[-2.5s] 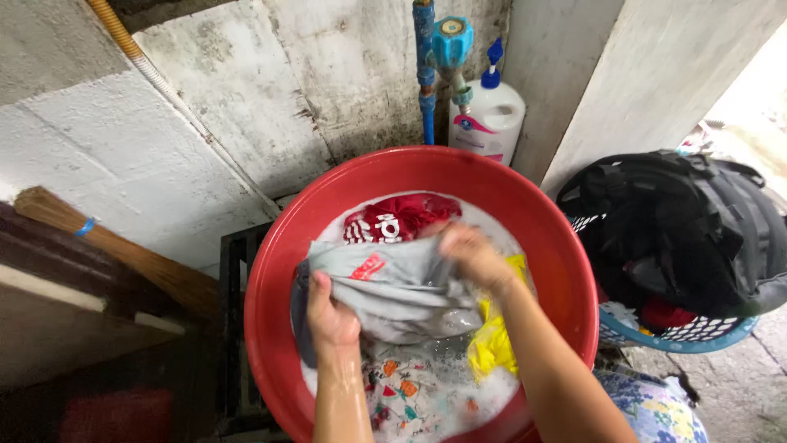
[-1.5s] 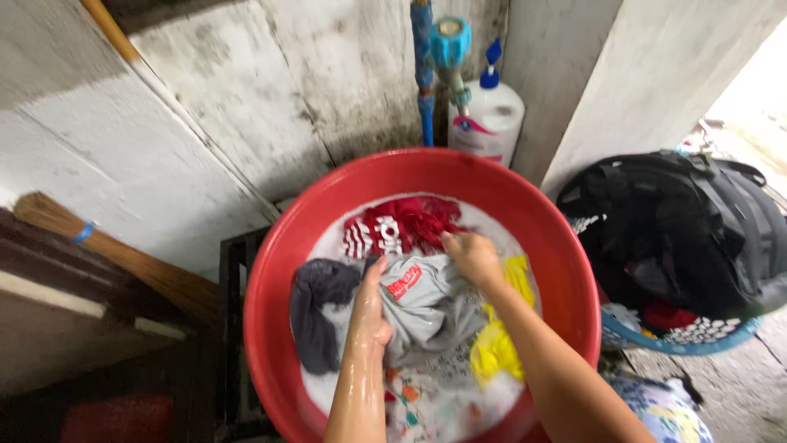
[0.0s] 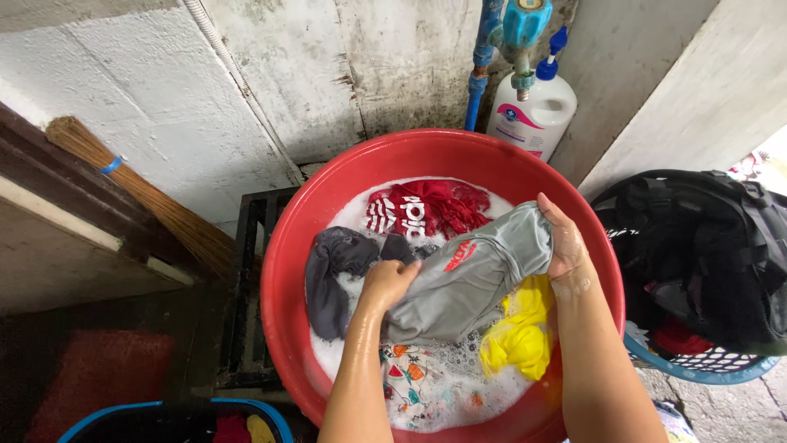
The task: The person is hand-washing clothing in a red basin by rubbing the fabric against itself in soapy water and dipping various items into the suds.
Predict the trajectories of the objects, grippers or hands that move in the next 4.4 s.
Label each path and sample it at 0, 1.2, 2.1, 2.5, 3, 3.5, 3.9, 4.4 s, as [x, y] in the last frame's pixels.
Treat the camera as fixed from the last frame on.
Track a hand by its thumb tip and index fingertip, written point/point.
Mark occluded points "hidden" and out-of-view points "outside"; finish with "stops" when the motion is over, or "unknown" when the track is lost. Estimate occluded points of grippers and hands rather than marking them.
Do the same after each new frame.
light gray printed T-shirt: [467, 281] [452, 271] [458, 264] [453, 290] [456, 315] [440, 320] [438, 316] [436, 290]
left hand: [420, 264]/[405, 278] [386, 238]/[383, 240] [408, 305]/[393, 234] [429, 263]/[427, 241] [438, 288]/[437, 279] [425, 277]/[420, 270] [424, 291]/[415, 282] [422, 251]/[421, 258]
right hand: [543, 195]/[523, 206] [536, 201]/[520, 206] [559, 202]/[544, 195] [491, 248]/[491, 243] [461, 283]/[463, 276] [445, 295]/[446, 273] [451, 304]/[446, 279] [452, 317]/[447, 294]

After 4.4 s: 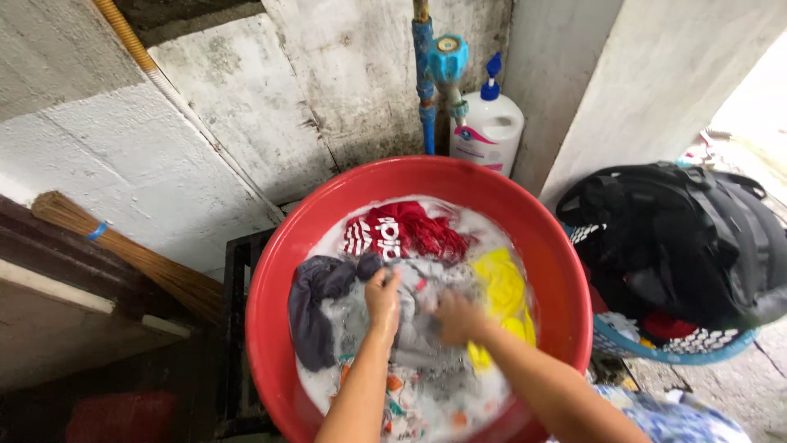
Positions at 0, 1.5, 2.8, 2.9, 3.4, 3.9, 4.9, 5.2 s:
light gray printed T-shirt: [418, 308] [423, 312] [382, 285] [375, 284] [442, 323] [438, 317] [410, 300] [446, 317]
left hand: [400, 272]/[401, 279] [379, 293]/[396, 281] [252, 284]/[330, 224] [223, 292]/[290, 217] [375, 276]/[407, 273] [391, 284]/[412, 280] [315, 269]/[350, 258] [390, 275]/[407, 277]
right hand: [435, 332]/[429, 310] [369, 334]/[374, 329] [433, 316]/[428, 303] [448, 287]/[443, 282] [386, 293]/[383, 287] [387, 339]/[384, 330] [458, 263]/[445, 245] [388, 319]/[392, 305]

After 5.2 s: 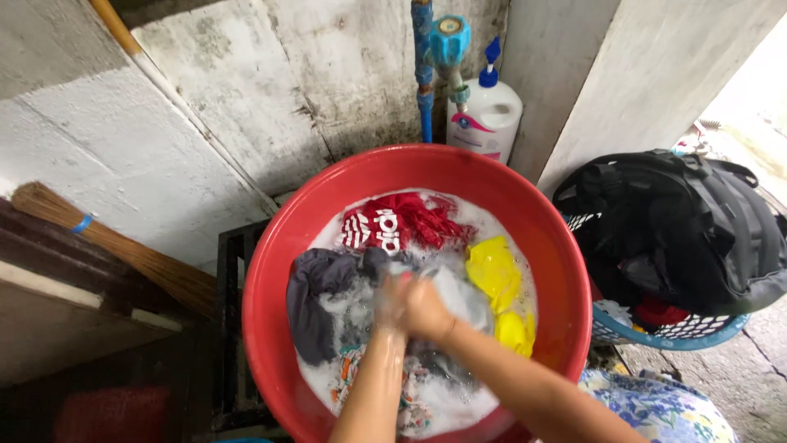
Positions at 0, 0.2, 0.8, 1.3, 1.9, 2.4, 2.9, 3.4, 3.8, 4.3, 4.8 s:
light gray printed T-shirt: [445, 305] [443, 324] [432, 293] [391, 286] [413, 311] [416, 300] [408, 275] [394, 213] [444, 265] [449, 286] [430, 284]
left hand: [389, 263]/[406, 266] [393, 262]/[409, 267] [416, 270]/[436, 271] [297, 245]/[348, 210] [432, 309]/[415, 278] [434, 313]/[431, 299] [400, 237]/[380, 192] [321, 240]/[313, 162] [362, 277]/[368, 270] [417, 329]/[416, 321] [355, 254]/[369, 247]
right hand: [387, 307]/[392, 294] [404, 286]/[408, 283] [451, 247]/[458, 241] [434, 307]/[435, 299] [461, 292]/[447, 282] [448, 314]/[445, 292] [438, 270]/[433, 252] [481, 93]/[481, 85] [491, 178]/[496, 187] [443, 309]/[446, 298] [443, 250]/[441, 243]

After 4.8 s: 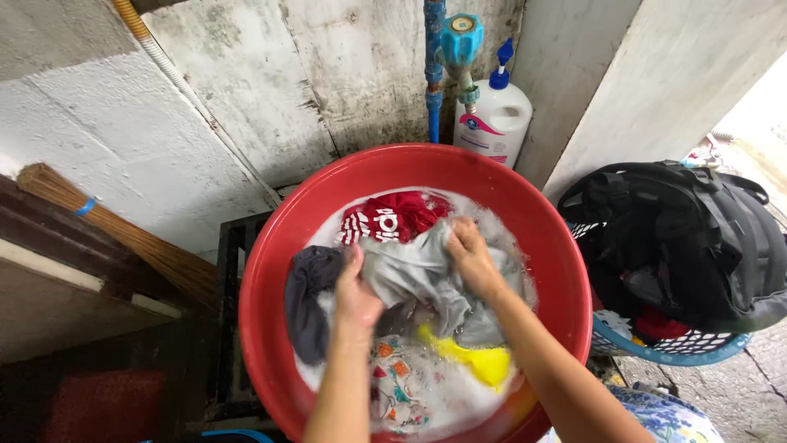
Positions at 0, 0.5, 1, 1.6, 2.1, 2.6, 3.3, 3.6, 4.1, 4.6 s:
light gray printed T-shirt: [430, 283] [470, 299] [444, 280] [439, 257] [466, 290] [432, 282] [447, 295] [448, 291] [454, 282] [454, 291]
left hand: [355, 250]/[370, 243] [404, 264]/[418, 256] [357, 248]/[395, 236] [343, 245]/[370, 216] [416, 258]/[427, 256] [353, 235]/[378, 230] [394, 255]/[417, 256] [407, 259]/[425, 262] [433, 286]/[437, 284] [410, 264]/[425, 276]
right hand: [445, 250]/[443, 242] [410, 273]/[413, 276] [480, 201]/[490, 200] [488, 233]/[483, 218] [411, 268]/[414, 261] [496, 213]/[510, 211] [420, 261]/[434, 245] [416, 245]/[426, 250] [451, 230]/[461, 231] [384, 287]/[396, 297]

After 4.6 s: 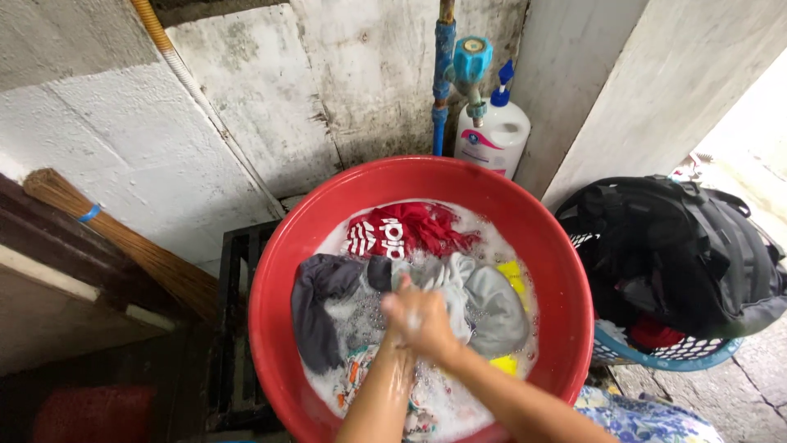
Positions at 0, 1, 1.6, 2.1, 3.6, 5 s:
light gray printed T-shirt: [457, 302] [432, 292] [449, 268] [471, 310] [446, 293] [443, 274]
left hand: [412, 275]/[427, 287] [413, 258]/[418, 267] [293, 193]/[319, 177] [415, 280]/[434, 279] [390, 258]/[405, 263] [369, 246]/[397, 235]
right hand: [391, 297]/[402, 307] [457, 254]/[453, 248] [568, 206]/[567, 209] [397, 308]/[409, 312] [446, 233]/[447, 227] [536, 240]/[525, 214]

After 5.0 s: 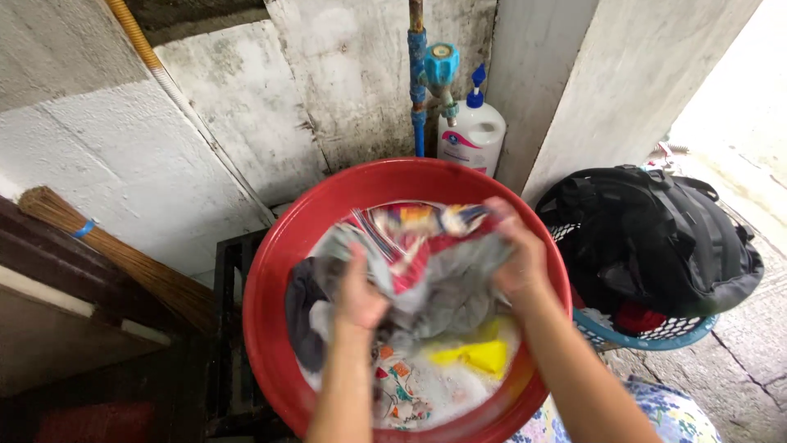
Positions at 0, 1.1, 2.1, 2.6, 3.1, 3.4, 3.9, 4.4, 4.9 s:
light gray printed T-shirt: [424, 268] [418, 280] [420, 293] [405, 296] [433, 280] [429, 276] [411, 292] [431, 279] [421, 308]
left hand: [354, 246]/[380, 235] [362, 259]/[385, 251] [397, 266]/[411, 270] [388, 268]/[411, 271] [340, 258]/[390, 259] [317, 261]/[384, 251] [383, 261]/[416, 262] [357, 253]/[393, 252] [397, 288]/[401, 276]
right hand: [507, 231]/[496, 209] [447, 251]/[459, 255] [392, 334]/[387, 300] [426, 292]/[423, 279] [501, 217]/[486, 226] [495, 219]/[478, 225] [404, 286]/[406, 284] [473, 222]/[469, 231] [434, 337]/[444, 336]

